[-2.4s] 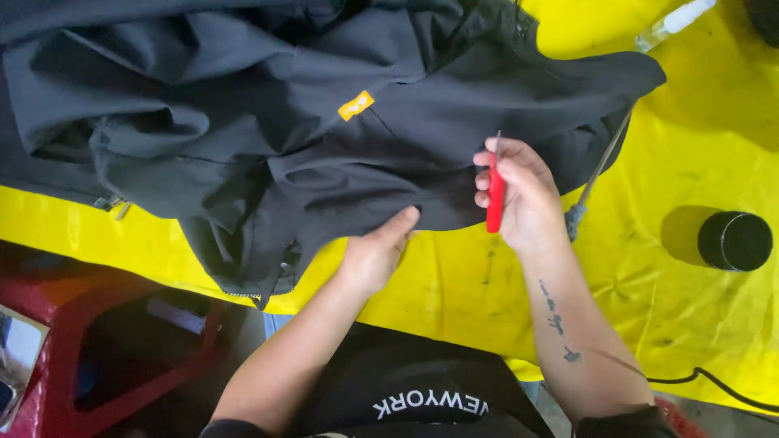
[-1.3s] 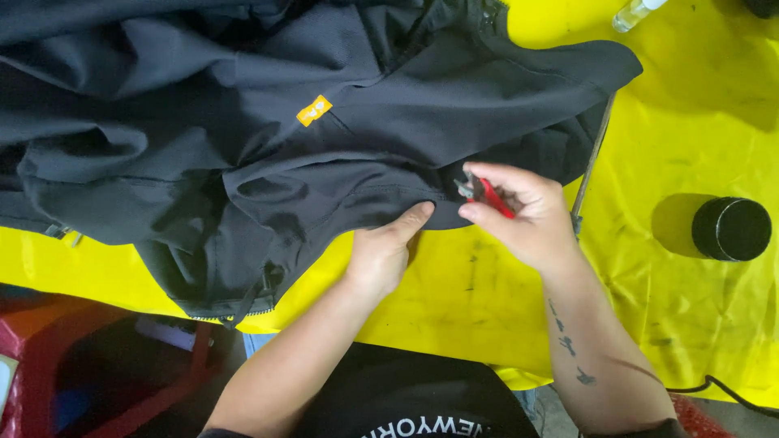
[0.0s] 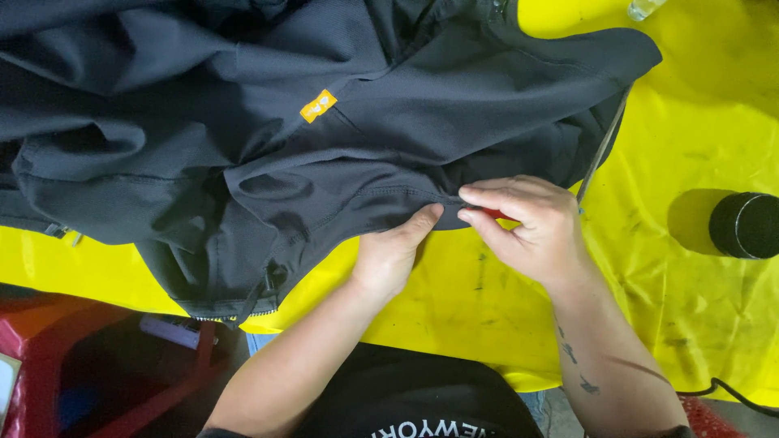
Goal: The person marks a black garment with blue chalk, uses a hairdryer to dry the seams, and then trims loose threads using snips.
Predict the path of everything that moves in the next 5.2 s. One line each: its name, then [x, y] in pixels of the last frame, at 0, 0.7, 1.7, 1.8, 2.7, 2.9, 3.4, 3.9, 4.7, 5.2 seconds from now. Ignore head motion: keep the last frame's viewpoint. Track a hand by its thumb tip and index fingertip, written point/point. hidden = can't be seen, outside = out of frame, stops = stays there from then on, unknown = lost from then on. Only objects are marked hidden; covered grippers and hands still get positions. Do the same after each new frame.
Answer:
black hooded jacket: [290, 131] [291, 134] [292, 132] [295, 132] [296, 129] [296, 128] [297, 132] [275, 140] [253, 147] [253, 146]
red thread snips: [487, 212] [489, 217] [504, 204] [500, 210] [486, 215] [482, 212] [487, 216] [507, 186] [586, 160] [583, 159]
left hand: [435, 214]/[411, 187] [443, 210]/[420, 184] [447, 203]/[426, 173] [443, 206]/[424, 177] [441, 188]/[421, 165] [438, 190]/[418, 164] [433, 186]/[416, 164] [265, 221]/[310, 177] [180, 285]/[202, 229] [174, 282]/[202, 225]
right hand: [469, 211]/[460, 197] [447, 201]/[451, 190] [478, 209]/[501, 169] [470, 216]/[490, 185] [460, 215]/[457, 183] [460, 214]/[455, 185] [440, 235]/[459, 178] [511, 204]/[488, 164] [563, 146]/[566, 135] [561, 142]/[564, 137]

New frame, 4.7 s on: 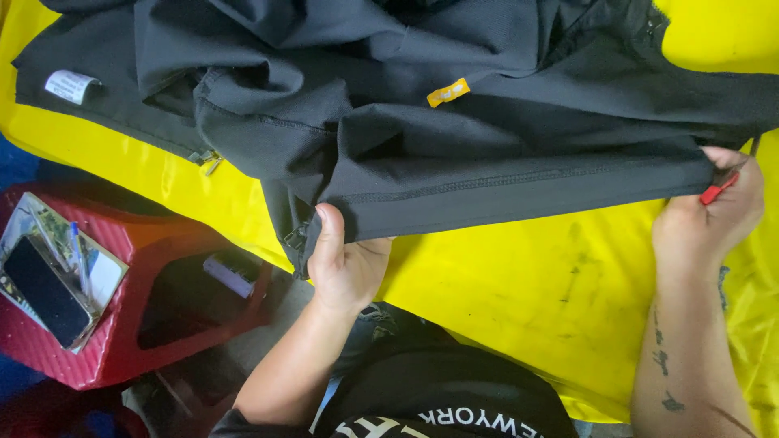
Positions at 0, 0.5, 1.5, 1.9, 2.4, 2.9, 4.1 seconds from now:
black hooded jacket: [396, 109] [394, 108] [445, 89] [421, 102] [436, 93] [434, 101] [428, 101]
red thread snips: [718, 186] [712, 185] [684, 222] [708, 219] [704, 235] [644, 220] [630, 215]
left hand: [325, 214]/[344, 172] [323, 210]/[346, 168] [351, 228]/[440, 146] [450, 276]/[474, 221] [631, 266]/[650, 240] [539, 163]/[538, 158] [563, 203]/[553, 160]
right hand: [695, 168]/[701, 157] [689, 164]/[696, 159] [652, 197]/[665, 198] [670, 185]/[685, 196] [662, 196]/[683, 203] [602, 221]/[625, 188] [600, 225]/[622, 191]

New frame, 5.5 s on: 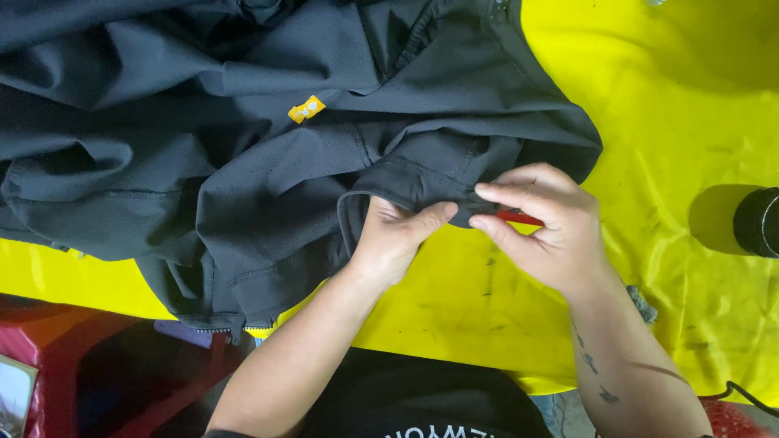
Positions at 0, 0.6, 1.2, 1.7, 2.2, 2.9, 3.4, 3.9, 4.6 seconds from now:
right hand: [478, 216]/[477, 189] [483, 210]/[482, 183] [480, 216]/[476, 187] [482, 216]/[476, 193] [484, 218]/[479, 195] [485, 212]/[479, 192] [485, 209]/[479, 193] [491, 202]/[487, 184] [482, 213]/[478, 192]

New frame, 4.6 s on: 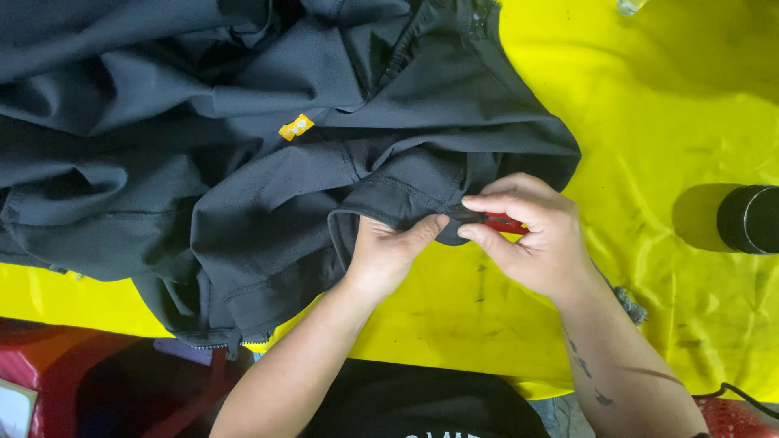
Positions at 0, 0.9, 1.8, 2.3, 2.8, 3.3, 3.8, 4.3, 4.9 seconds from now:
red thread snips: [497, 223] [500, 221] [498, 222] [498, 225] [510, 223] [502, 225] [500, 226] [511, 205] [507, 228]
left hand: [441, 216]/[440, 178] [443, 220]/[442, 187] [444, 217]/[442, 187] [444, 222]/[443, 192] [442, 221]/[440, 186] [442, 222]/[442, 189] [444, 222]/[445, 190] [429, 218]/[422, 178] [416, 208]/[407, 171]
right hand: [468, 223]/[463, 202] [470, 222]/[467, 199] [469, 223]/[464, 202] [469, 226]/[466, 207] [479, 221]/[476, 202] [470, 227]/[470, 204] [469, 227]/[466, 208] [481, 213]/[487, 185] [455, 241]/[463, 200]

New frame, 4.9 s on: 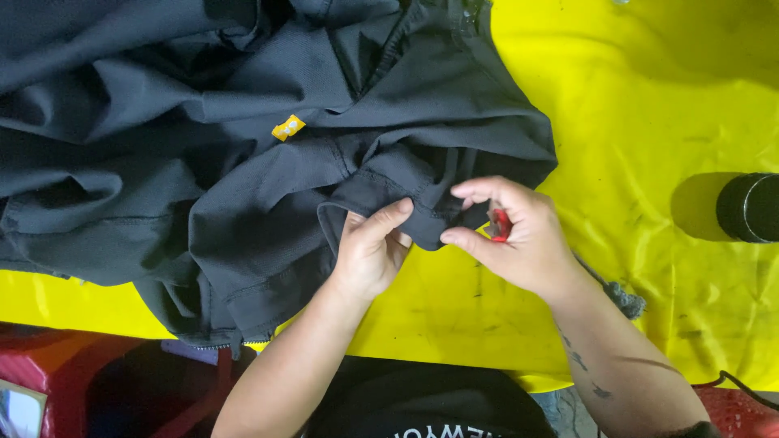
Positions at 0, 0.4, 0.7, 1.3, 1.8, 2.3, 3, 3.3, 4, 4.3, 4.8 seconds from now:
red thread snips: [499, 221] [504, 223] [509, 224] [500, 226] [505, 202] [492, 225] [499, 226] [503, 217] [494, 230] stops
left hand: [407, 204]/[398, 167] [446, 235]/[433, 179] [430, 222]/[426, 181] [445, 229]/[442, 188] [436, 220]/[430, 178] [442, 227]/[438, 183] [442, 227]/[441, 188] [443, 225]/[440, 185] [434, 223]/[435, 187] [435, 223]/[439, 189] [436, 224]/[441, 194]
right hand: [447, 236]/[454, 195] [456, 219]/[462, 209] [465, 227]/[471, 217] [462, 229]/[465, 220] [491, 218]/[494, 180] [464, 235]/[460, 208] [469, 228]/[463, 211] [475, 228]/[474, 200] [468, 233]/[463, 210] stops

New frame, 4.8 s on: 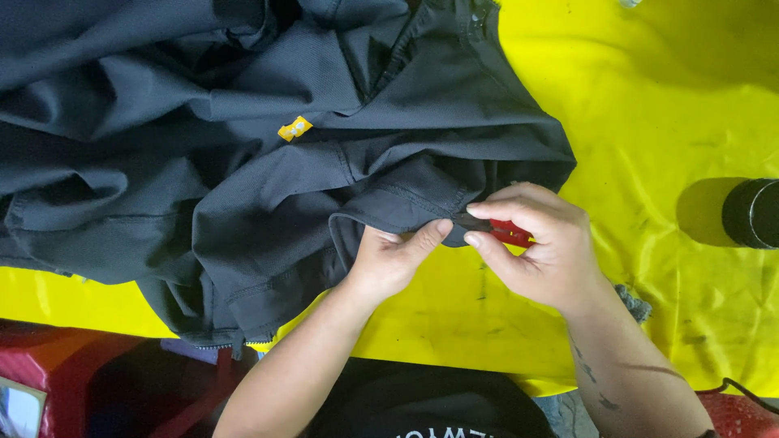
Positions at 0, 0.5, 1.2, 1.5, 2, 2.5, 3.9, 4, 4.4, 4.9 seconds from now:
red thread snips: [499, 229] [501, 228] [499, 227] [505, 226] [500, 227] [502, 227] [507, 223] [516, 206] [526, 205] [543, 188]
left hand: [439, 222]/[444, 193] [440, 223]/[446, 197] [440, 225]/[444, 193] [440, 223]/[443, 192] [442, 223]/[447, 195] [447, 224]/[453, 197] [448, 229]/[450, 197] [445, 223]/[441, 183] [392, 180]/[395, 160] [345, 169]/[359, 153]
right hand: [472, 233]/[466, 212] [473, 232]/[469, 212] [470, 231]/[467, 214] [476, 225]/[472, 211] [470, 233]/[472, 209] [472, 233]/[471, 213] [474, 224]/[474, 207] [496, 213]/[500, 190] [474, 212]/[494, 171] [503, 188]/[520, 157]

